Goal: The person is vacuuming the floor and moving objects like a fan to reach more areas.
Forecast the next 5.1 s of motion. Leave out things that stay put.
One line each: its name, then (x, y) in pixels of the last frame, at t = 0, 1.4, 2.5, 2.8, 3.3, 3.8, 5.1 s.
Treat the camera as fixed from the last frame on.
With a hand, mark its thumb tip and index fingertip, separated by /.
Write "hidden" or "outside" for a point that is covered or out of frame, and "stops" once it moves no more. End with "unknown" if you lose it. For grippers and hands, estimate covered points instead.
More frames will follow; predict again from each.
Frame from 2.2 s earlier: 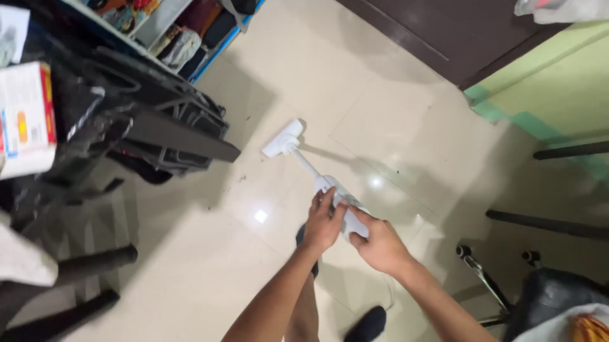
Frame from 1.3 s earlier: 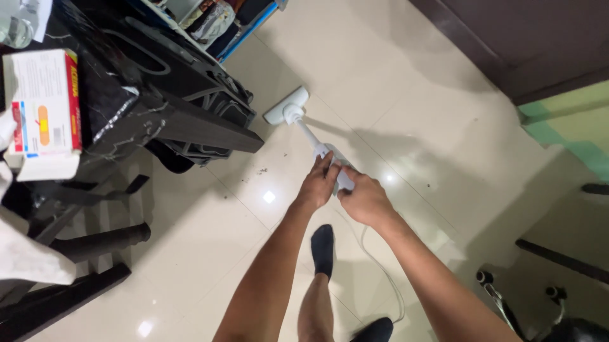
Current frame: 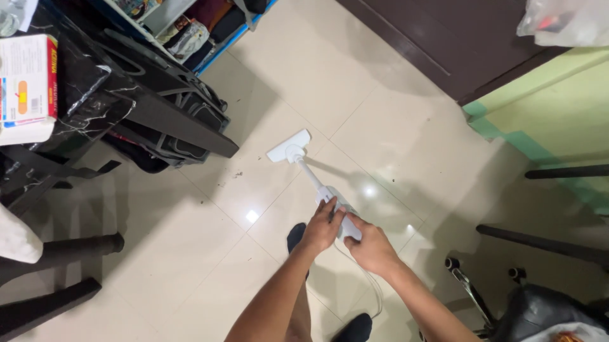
white corded stick vacuum: (324, 192) (290, 137) (285, 112) (269, 106) (273, 105) (308, 141) (254, 88)
left hand: (342, 209)/(333, 198) (313, 157)/(304, 146) (302, 122)/(297, 118) (283, 116)/(279, 113) (290, 121)/(282, 114) (327, 154)/(316, 147) (268, 104)/(263, 101)
right hand: (347, 239)/(349, 212) (311, 177)/(317, 156) (304, 137)/(306, 118) (287, 133)/(289, 115) (293, 138)/(297, 118) (332, 177)/(333, 153) (263, 113)/(265, 91)

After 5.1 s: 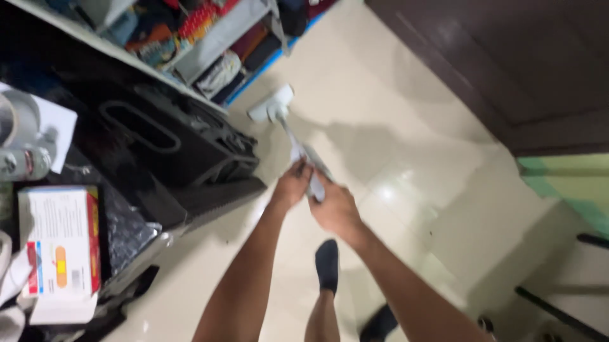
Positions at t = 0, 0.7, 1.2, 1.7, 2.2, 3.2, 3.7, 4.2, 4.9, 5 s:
white corded stick vacuum: (298, 152) (292, 123) (335, 185) (347, 180) (325, 109) (367, 168) (403, 189) (375, 126) (354, 111) (355, 115)
left hand: (310, 167)/(302, 158) (307, 129)/(300, 126) (359, 194)/(342, 179) (363, 186)/(350, 177) (337, 119)/(327, 115) (387, 185)/(369, 171) (422, 207)/(402, 193) (391, 133)/(374, 130) (368, 125)/(351, 119) (369, 129)/(355, 124)
right hand: (312, 197)/(315, 166) (312, 154)/(313, 130) (376, 240)/(375, 207) (381, 225)/(379, 196) (352, 143)/(352, 119) (401, 222)/(401, 195) (435, 247)/(432, 217) (417, 165)/(407, 138) (381, 154)/(380, 128) (380, 161)/(382, 134)

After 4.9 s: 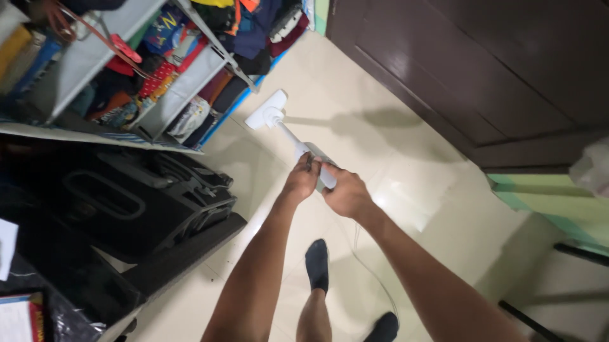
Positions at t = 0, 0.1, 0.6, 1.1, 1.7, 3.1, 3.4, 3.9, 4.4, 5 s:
white corded stick vacuum: (302, 149) (303, 153) (314, 158) (305, 133) (328, 168) (335, 123) (339, 110) (352, 78) (355, 80) (422, 193)
left hand: (318, 159)/(306, 153) (320, 163)/(310, 157) (334, 165)/(322, 159) (325, 139)/(313, 136) (350, 182)/(335, 172) (348, 140)/(337, 132) (355, 124)/(341, 117) (372, 83)/(360, 79) (369, 90)/(359, 85) (442, 228)/(425, 205)
right hand: (328, 189)/(325, 164) (328, 196)/(327, 169) (343, 196)/(344, 171) (339, 168)/(336, 144) (359, 216)/(361, 190) (353, 163)/(361, 140) (361, 148)/(367, 124) (396, 101)/(389, 81) (385, 110)/(389, 87) (451, 265)/(461, 240)

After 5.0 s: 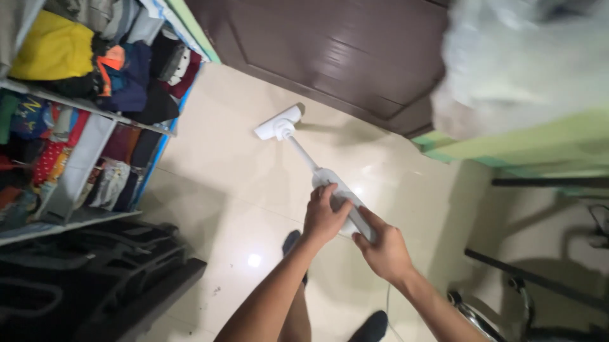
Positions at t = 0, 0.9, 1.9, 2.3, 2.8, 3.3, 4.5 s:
white corded stick vacuum: (322, 177) (396, 222) (336, 127) (318, 110) (287, 90) (263, 78) (241, 87)
left hand: (351, 203)/(334, 185) (425, 230)/(402, 215) (367, 127)/(351, 123) (348, 107)/(334, 105) (314, 85)/(302, 84) (287, 73)/(279, 73) (267, 91)/(258, 90)
right hand: (357, 237)/(363, 210) (443, 269)/(443, 239) (387, 147)/(380, 123) (369, 120)/(361, 101) (334, 94)/(321, 74) (307, 77)/(294, 61) (275, 105)/(272, 83)

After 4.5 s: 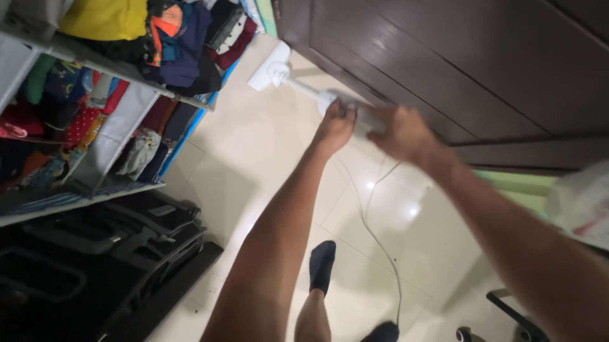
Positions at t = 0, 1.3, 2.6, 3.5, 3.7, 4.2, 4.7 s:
white corded stick vacuum: (326, 101) (311, 84) (334, 164) (281, 69) (283, 73) (330, 145) (328, 155)
left hand: (352, 107)/(338, 101) (339, 83)/(325, 80) (363, 175)/(348, 161) (309, 75)/(300, 70) (309, 79)/(298, 75) (363, 156)/(343, 140) (359, 159)/(344, 145)
right hand: (371, 139)/(370, 110) (355, 114)/(355, 84) (370, 220)/(370, 192) (316, 98)/(309, 76) (319, 107)/(316, 86) (375, 190)/(373, 164) (370, 200)/(364, 174)

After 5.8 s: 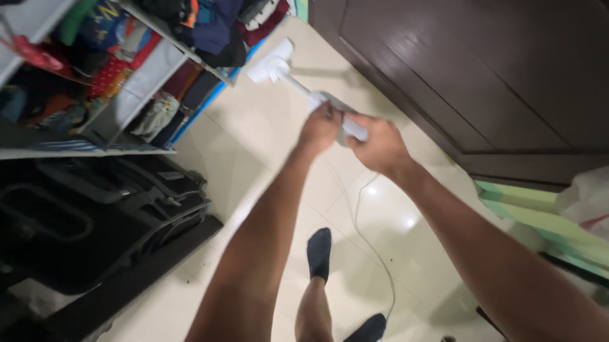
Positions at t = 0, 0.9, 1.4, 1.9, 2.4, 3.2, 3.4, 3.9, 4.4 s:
white corded stick vacuum: (317, 100) (339, 147) (314, 102) (331, 117) (343, 174) (316, 104) (312, 94) (321, 118) (341, 173)
left hand: (340, 112)/(329, 103) (362, 157)/(349, 145) (339, 110)/(329, 103) (354, 125)/(341, 114) (369, 187)/(356, 171) (346, 110)/(329, 102) (341, 101)/(325, 94) (349, 136)/(336, 119) (384, 199)/(361, 170)
right hand: (349, 140)/(347, 115) (373, 195)/(369, 171) (350, 138)/(345, 116) (367, 162)/(364, 138) (378, 219)/(378, 190) (354, 139)/(350, 112) (350, 127)/(345, 102) (359, 165)/(359, 137) (374, 215)/(378, 189)

